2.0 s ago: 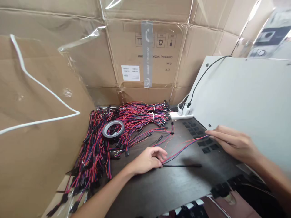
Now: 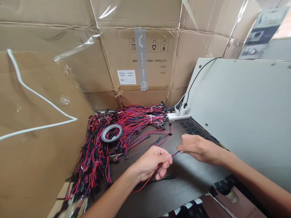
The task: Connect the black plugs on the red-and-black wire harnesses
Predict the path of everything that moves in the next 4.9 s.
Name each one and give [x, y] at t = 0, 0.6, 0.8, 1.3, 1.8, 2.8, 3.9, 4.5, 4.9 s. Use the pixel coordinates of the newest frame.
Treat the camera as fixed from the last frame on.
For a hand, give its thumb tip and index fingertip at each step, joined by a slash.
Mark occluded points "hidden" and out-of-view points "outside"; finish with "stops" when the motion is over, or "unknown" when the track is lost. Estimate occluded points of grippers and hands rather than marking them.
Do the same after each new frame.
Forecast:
red-and-black wire harness with black sleeved cable: [157, 169] [159, 166] [157, 164] [156, 165] [153, 163] [152, 162] [154, 158] [153, 160] [152, 163]
small piece of black tape: hidden hidden hidden hidden hidden hidden hidden [202, 149] [176, 143]
left hand: [174, 156]/[170, 163] [166, 163]/[160, 172] [162, 163]/[158, 171] [161, 165]/[157, 172] [157, 162]/[154, 169] [159, 160]/[156, 167] [160, 157]/[157, 163] [160, 158]/[157, 163] [159, 159]/[158, 165]
right hand: [181, 149]/[178, 153] [197, 145]/[193, 148] [197, 143]/[193, 146] [198, 146]/[194, 149] [194, 148]/[191, 150] [181, 129]/[172, 126] [184, 146]/[179, 144] [206, 148]/[205, 150] [184, 152]/[179, 145]

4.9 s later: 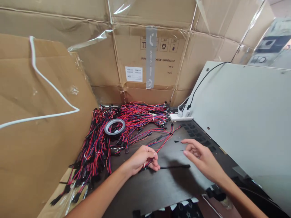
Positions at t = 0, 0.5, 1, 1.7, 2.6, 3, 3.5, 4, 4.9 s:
red-and-black wire harness with black sleeved cable: [152, 158] [153, 156] [155, 154] [155, 156] [153, 158] [155, 158] [155, 156] [155, 153] [156, 152]
small piece of black tape: [177, 142] [153, 135] [159, 139] hidden [156, 152] [155, 151] hidden hidden hidden
left hand: [160, 155]/[157, 160] [157, 156]/[157, 160] [157, 155]/[157, 159] [154, 157]/[157, 163] [153, 158]/[157, 163] [154, 159]/[157, 162] [157, 155]/[158, 161] stops
right hand: [184, 151]/[180, 144] [160, 149]/[153, 137] [163, 147]/[161, 140] [163, 153]/[164, 156] [159, 154]/[155, 154] [159, 152]/[157, 155] [157, 153]/[156, 157] [157, 151]/[156, 156] [157, 151]/[159, 158]

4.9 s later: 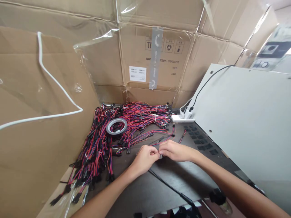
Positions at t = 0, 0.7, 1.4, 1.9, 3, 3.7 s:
left hand: [159, 155]/[158, 161] [157, 154]/[155, 156] [156, 156]/[158, 161] [157, 154]/[161, 156] [158, 155]/[156, 158] [158, 153]/[159, 149]
right hand: [160, 152]/[161, 159] [162, 155]/[161, 158] [161, 150]/[161, 154] [158, 151]/[158, 155] [162, 155]/[160, 159] [161, 151]/[162, 150]

